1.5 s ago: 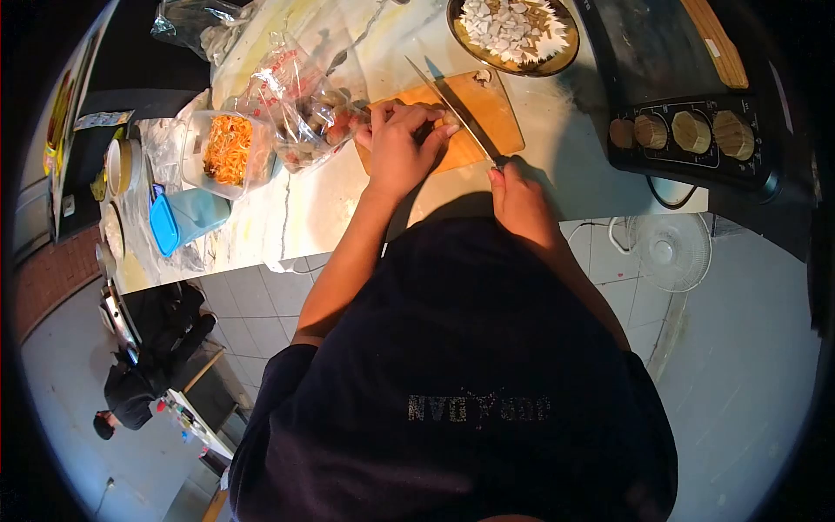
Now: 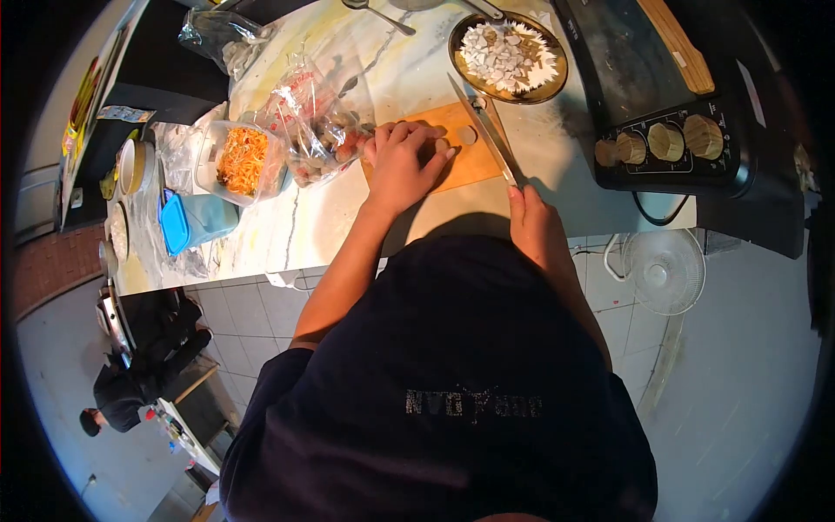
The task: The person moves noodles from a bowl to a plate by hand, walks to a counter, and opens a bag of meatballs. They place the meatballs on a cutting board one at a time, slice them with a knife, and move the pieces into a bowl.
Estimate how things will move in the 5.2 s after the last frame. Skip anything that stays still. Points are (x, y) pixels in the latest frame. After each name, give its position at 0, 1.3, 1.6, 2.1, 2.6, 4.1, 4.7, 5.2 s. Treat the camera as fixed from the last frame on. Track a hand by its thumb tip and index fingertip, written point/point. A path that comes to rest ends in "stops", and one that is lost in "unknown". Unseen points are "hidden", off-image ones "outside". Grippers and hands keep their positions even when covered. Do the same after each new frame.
long kitchen knife: (485, 136) (481, 146) (480, 147) (477, 137) (471, 139) stops
brown meatball: (442, 146) (464, 145) stops
left hand: (449, 152)/(437, 134) (473, 151)/(451, 137) (469, 145)/(460, 134) (461, 148)/(459, 139) stops
right hand: (510, 186)/(519, 201) (507, 192)/(516, 207) (507, 192)/(514, 207) (507, 189)/(513, 200) (499, 193)/(510, 202) (494, 193)/(506, 204) stops

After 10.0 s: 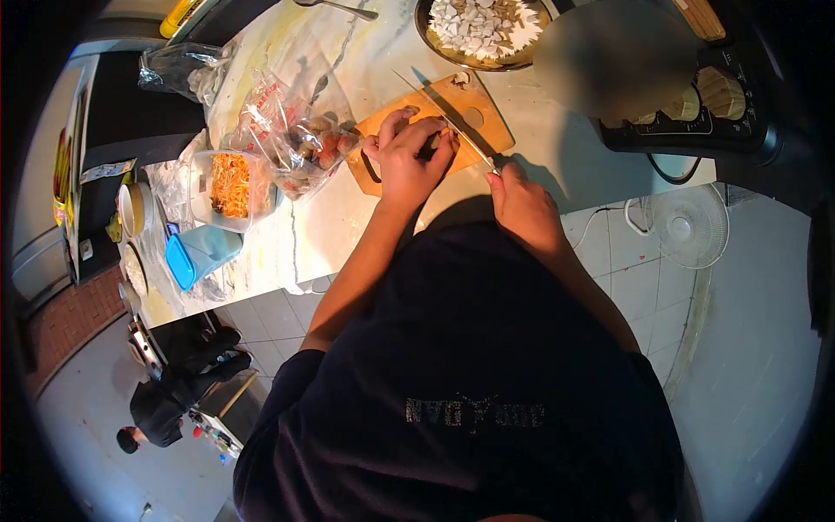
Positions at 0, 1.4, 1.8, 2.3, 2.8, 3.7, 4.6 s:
long kitchen knife: (453, 125) (450, 133) (452, 131) (457, 131) (480, 120) (486, 115) (471, 120)
brown meatball: (447, 132) (443, 135) (443, 134) (443, 133) (451, 125) (442, 111) (446, 116)
left hand: (447, 137)/(443, 124) (446, 139)/(439, 128) (448, 142)/(441, 127) (445, 140)/(439, 123) (450, 137)/(442, 113) (441, 113)/(437, 99) (444, 118)/(432, 109)
right hand: (489, 174)/(505, 181) (485, 178)/(503, 184) (485, 176)/(503, 182) (493, 177)/(507, 185) (512, 168)/(525, 179) (515, 164)/(527, 175) (505, 169)/(519, 177)

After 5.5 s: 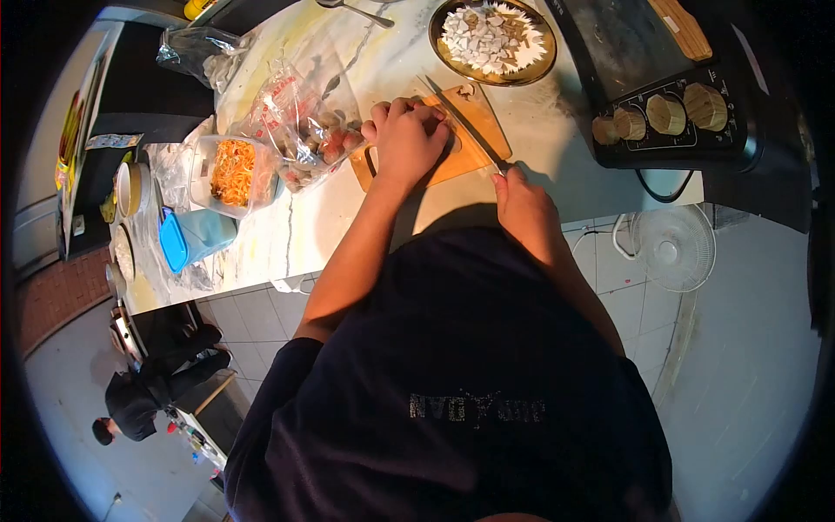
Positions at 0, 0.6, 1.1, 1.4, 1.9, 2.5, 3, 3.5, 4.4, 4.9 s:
long kitchen knife: (466, 130) (471, 130) (465, 130) (464, 131) (467, 133) (467, 134) (466, 136) (471, 139) (476, 145) (479, 139)
brown meatball: (442, 123) (446, 122) (442, 122) (442, 123) (443, 123) (442, 124) (443, 125) (442, 124) (445, 123) (425, 118)
left hand: (442, 124)/(436, 116) (444, 124)/(437, 115) (441, 125)/(437, 115) (442, 125)/(437, 117) (444, 125)/(439, 119) (442, 126)/(438, 120) (443, 127)/(439, 121) (439, 124)/(434, 117) (443, 130)/(447, 114) (412, 118)/(415, 101)

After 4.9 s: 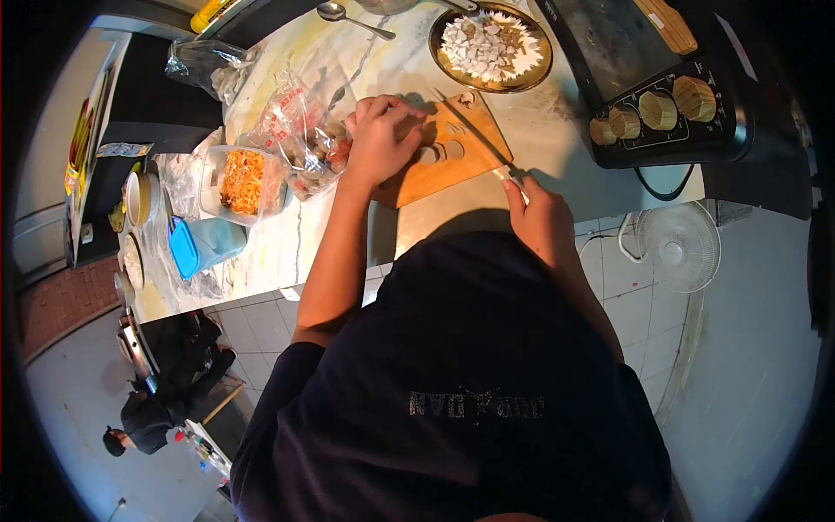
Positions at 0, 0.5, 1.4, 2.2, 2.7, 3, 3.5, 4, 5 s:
long kitchen knife: (480, 145) (487, 128) (533, 141) (526, 135) (501, 142) (495, 142) (479, 138) stops
brown meatball: (428, 127) (448, 125) (474, 49) hidden hidden hidden hidden hidden hidden
round meatball slices: (440, 153) (440, 153) (440, 153) (440, 153) (455, 147) (458, 142) (455, 131) (454, 132) (448, 133)
left hand: (416, 126)/(418, 110) (443, 135)/(454, 118) (476, 58)/(477, 50) (470, 64)/(468, 43) (454, 161)/(446, 136) (459, 157)/(446, 133) (456, 142)/(440, 120) (457, 143)/(442, 124) (455, 142)/(444, 127)
right hand: (508, 181)/(523, 190) (515, 173)/(528, 187) (552, 188)/(556, 207) (550, 188)/(553, 208) (533, 189)/(545, 212) (527, 190)/(540, 210) (511, 184)/(518, 197) stops

